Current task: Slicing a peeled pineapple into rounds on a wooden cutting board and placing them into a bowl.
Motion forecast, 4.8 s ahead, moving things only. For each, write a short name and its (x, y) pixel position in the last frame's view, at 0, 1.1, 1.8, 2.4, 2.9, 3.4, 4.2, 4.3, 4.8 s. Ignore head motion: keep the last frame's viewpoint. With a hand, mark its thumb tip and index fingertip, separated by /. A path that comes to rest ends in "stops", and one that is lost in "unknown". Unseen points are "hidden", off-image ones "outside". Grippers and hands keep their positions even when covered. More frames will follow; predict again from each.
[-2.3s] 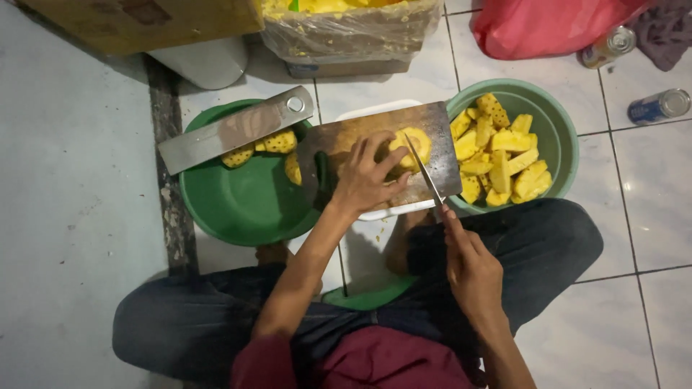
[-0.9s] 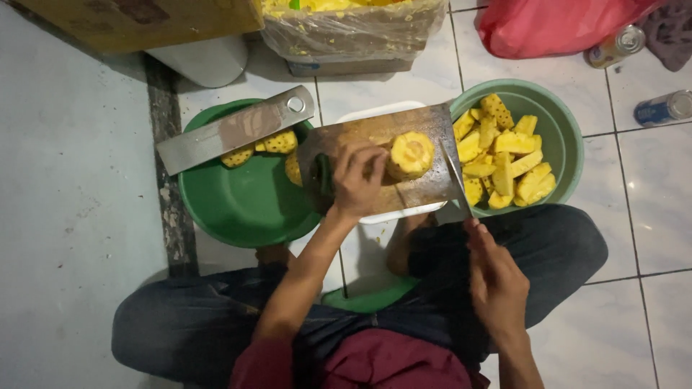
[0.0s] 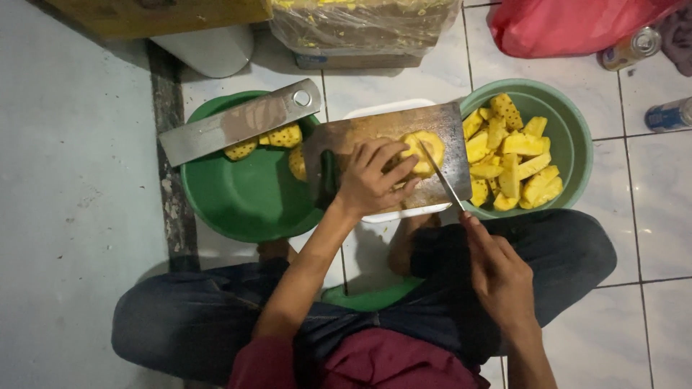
peeled pineapple: (422, 153) (418, 153) (418, 152) (418, 152) (416, 152) (416, 151) (413, 141) (412, 144) (416, 151)
kitchen knife with pink handle: (448, 188) (431, 181) (423, 163) (428, 193) (424, 191) (467, 220) (437, 182) (438, 185) (451, 198)
left hand: (419, 177)/(417, 156) (416, 176)/(415, 159) (417, 176)/(416, 157) (413, 175)/(415, 156) (412, 174)/(414, 154) (412, 174)/(412, 154) (409, 173)/(408, 145) (407, 170)/(407, 148) (408, 180)/(414, 156)
right hand: (475, 249)/(474, 216) (447, 236)/(443, 202) (434, 217)/(431, 186) (452, 252)/(447, 213) (440, 246)/(437, 210) (490, 298)/(489, 256) (463, 251)/(459, 211) (466, 255)/(462, 215) (479, 266)/(476, 229)

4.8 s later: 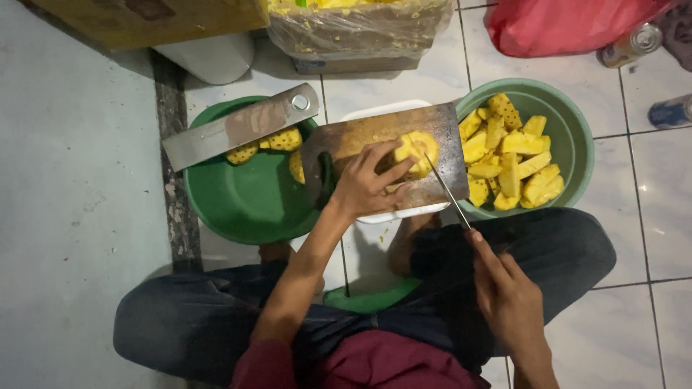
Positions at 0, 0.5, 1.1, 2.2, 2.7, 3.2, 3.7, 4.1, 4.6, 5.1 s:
kitchen knife with pink handle: (452, 200) (442, 190) (428, 170) (445, 197) (445, 196) (444, 197) (445, 193) (432, 179) (429, 175) (422, 186)
left hand: (409, 182)/(414, 159) (410, 185)/(417, 157) (413, 185)/(413, 165) (417, 194)/(416, 160) (414, 191)/(414, 163) (414, 190)/(415, 162) (416, 192)/(414, 163) (418, 193)/(412, 164) stops
right hand: (481, 268)/(477, 231) (463, 252)/(459, 215) (450, 223)/(442, 189) (475, 263)/(468, 225) (472, 256)/(467, 223) (472, 258)/(466, 225) (473, 252)/(468, 216) (456, 236)/(443, 197) (462, 238)/(445, 192) (440, 235)/(432, 195)

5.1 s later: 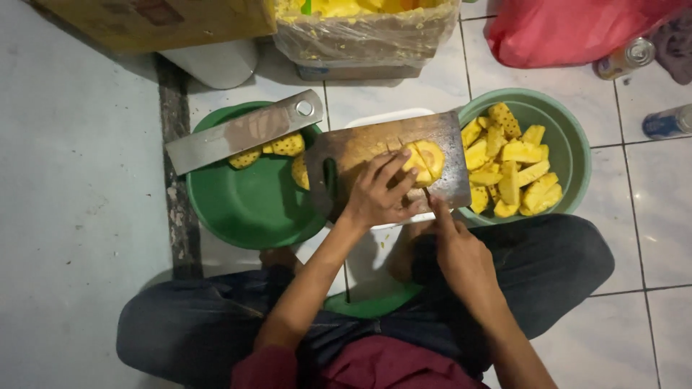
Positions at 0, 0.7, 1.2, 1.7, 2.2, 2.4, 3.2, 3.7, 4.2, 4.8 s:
kitchen knife with pink handle: (426, 191) (423, 192) (427, 189) (428, 200) (430, 204) (427, 203) (427, 195) (431, 193) (432, 198) (415, 203)
left hand: (426, 199)/(420, 170) (430, 190)/(428, 170) (421, 176)/(426, 165) (427, 189)/(426, 168) (427, 192)/(426, 168) (427, 193)/(426, 168) (417, 187)/(427, 162) (378, 217)/(356, 140) (378, 214)/(356, 143) (365, 202)/(348, 146)
right hand: (443, 240)/(436, 200) (432, 224)/(436, 210) (439, 223)/(438, 205) (436, 232)/(440, 234) (441, 243)/(448, 233) (431, 235)/(435, 231) (436, 221)/(438, 219) (444, 221)/(442, 211) (444, 228)/(441, 215) (423, 239)/(419, 217)

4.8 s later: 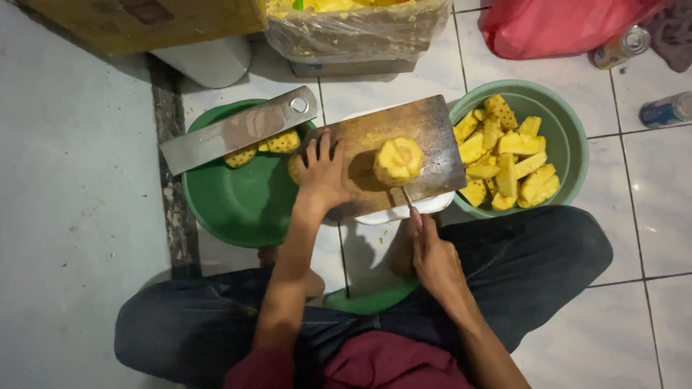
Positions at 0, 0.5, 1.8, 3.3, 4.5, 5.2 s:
kitchen knife with pink handle: (409, 200) (408, 204) (412, 203) (418, 208) stops
left hand: (360, 200)/(341, 144) (400, 184)/(396, 160) (403, 186)/(410, 157) (352, 140)/(380, 125) (403, 184)/(417, 155) (405, 192)/(415, 160)
right hand: (417, 236)/(413, 214) (416, 237)/(413, 217) (422, 237)/(415, 217) (443, 264)/(441, 241) (429, 256)/(423, 232) (440, 264)/(433, 230)

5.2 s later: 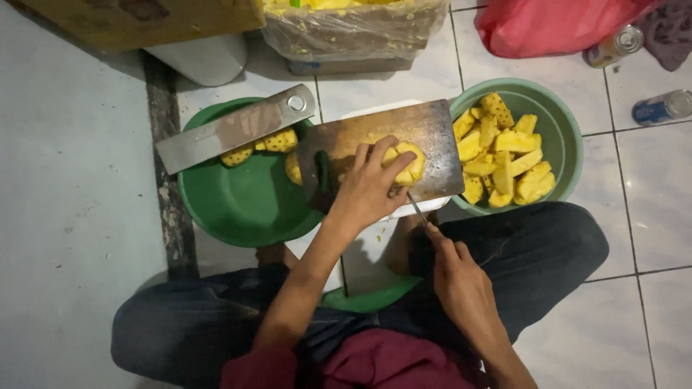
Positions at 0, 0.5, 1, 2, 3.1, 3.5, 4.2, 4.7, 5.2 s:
kitchen knife with pink handle: (417, 210) (420, 206) (428, 205) (409, 191) (409, 201) stops
left hand: (403, 189)/(413, 157) (407, 190)/(412, 158) (394, 181)/(397, 155) (404, 184)/(404, 160) (406, 187)/(407, 160) (407, 186)/(409, 160) (408, 187)/(407, 153) (407, 187)/(409, 154) (408, 186)/(411, 146)
right hand: (439, 261)/(432, 227) (452, 266)/(440, 222) (457, 267)/(448, 229) (428, 233)/(415, 194) (416, 225)/(419, 208) (414, 217)/(425, 216) (431, 231)/(427, 208) (423, 233)/(423, 220) (420, 232)/(423, 225)

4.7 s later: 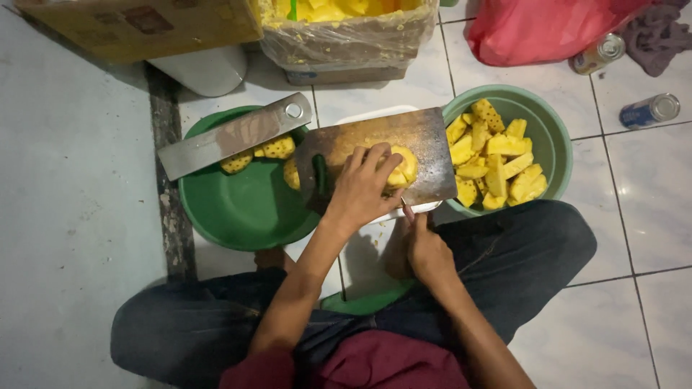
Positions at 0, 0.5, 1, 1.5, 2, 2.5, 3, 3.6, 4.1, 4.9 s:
left hand: (400, 191)/(401, 159) (401, 190)/(402, 151) (399, 194)/(406, 155) (398, 198)/(397, 149) (399, 197)/(388, 151) (401, 196)/(393, 151) stops

